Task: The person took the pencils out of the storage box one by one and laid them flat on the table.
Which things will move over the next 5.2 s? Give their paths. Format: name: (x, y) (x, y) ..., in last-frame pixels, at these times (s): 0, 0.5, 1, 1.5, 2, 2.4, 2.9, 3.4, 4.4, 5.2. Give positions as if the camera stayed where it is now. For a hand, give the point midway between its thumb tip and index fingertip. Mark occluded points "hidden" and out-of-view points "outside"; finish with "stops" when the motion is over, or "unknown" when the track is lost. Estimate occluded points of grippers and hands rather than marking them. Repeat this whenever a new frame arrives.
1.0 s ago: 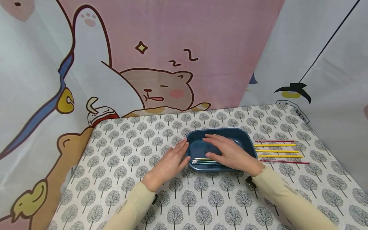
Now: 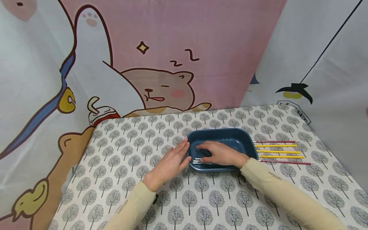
yellow paintbrush: (219, 160) (219, 160) (218, 161) (218, 161) (218, 162) (218, 161) (218, 161) (219, 160) (223, 156) (232, 151)
right hand: (202, 154) (207, 158) (211, 160) (211, 161) (211, 161) (210, 160) (211, 160) (210, 160) (215, 155) (223, 152)

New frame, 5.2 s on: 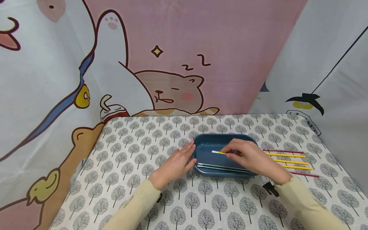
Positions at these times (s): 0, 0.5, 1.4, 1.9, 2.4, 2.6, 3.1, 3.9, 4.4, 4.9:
yellow paintbrush: (237, 155) (258, 157) (290, 169) (294, 175) (294, 178) stops
right hand: (228, 155) (250, 158) (283, 171) (285, 175) (282, 177) (281, 178) (279, 179) (278, 179) (279, 179) (282, 174)

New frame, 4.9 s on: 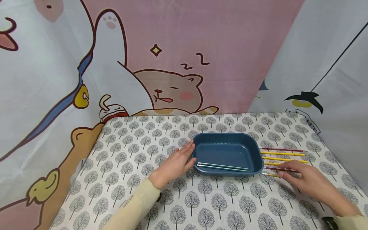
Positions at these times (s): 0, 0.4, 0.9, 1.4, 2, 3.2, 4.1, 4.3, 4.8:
right hand: (282, 172) (283, 161) (268, 151) (246, 149) (226, 149) (212, 157) (214, 164) stops

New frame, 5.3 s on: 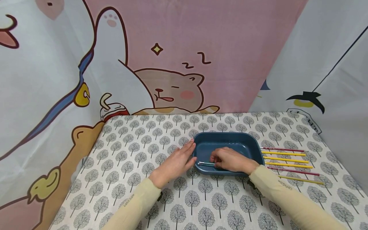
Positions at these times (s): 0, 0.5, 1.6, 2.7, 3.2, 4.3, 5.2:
teal green paintbrush: (223, 165) (226, 162) (240, 156) (275, 164) (289, 170) (296, 181) (295, 184)
right hand: (217, 165) (219, 160) (234, 157) (269, 164) (284, 170) (289, 182) (286, 184)

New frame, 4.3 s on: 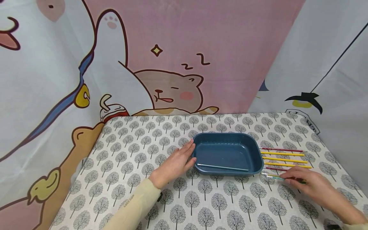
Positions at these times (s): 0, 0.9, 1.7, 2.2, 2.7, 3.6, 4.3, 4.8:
right hand: (288, 182) (285, 184) (284, 184) (284, 185) (284, 185) (280, 166) (246, 154) (226, 151)

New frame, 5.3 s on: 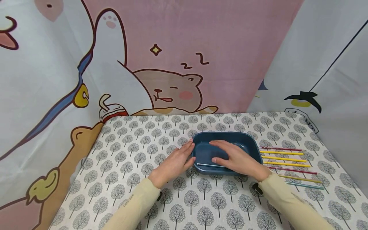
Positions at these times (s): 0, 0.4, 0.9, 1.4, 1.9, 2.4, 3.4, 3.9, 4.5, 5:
teal green paintbrush: (222, 167) (222, 167) (222, 167) (222, 167) (222, 166) (223, 164) (231, 155) (243, 145) (264, 138) (274, 136)
right hand: (215, 151) (211, 154) (211, 159) (214, 165) (217, 165) (218, 163) (225, 154) (241, 146) (263, 138) (273, 137)

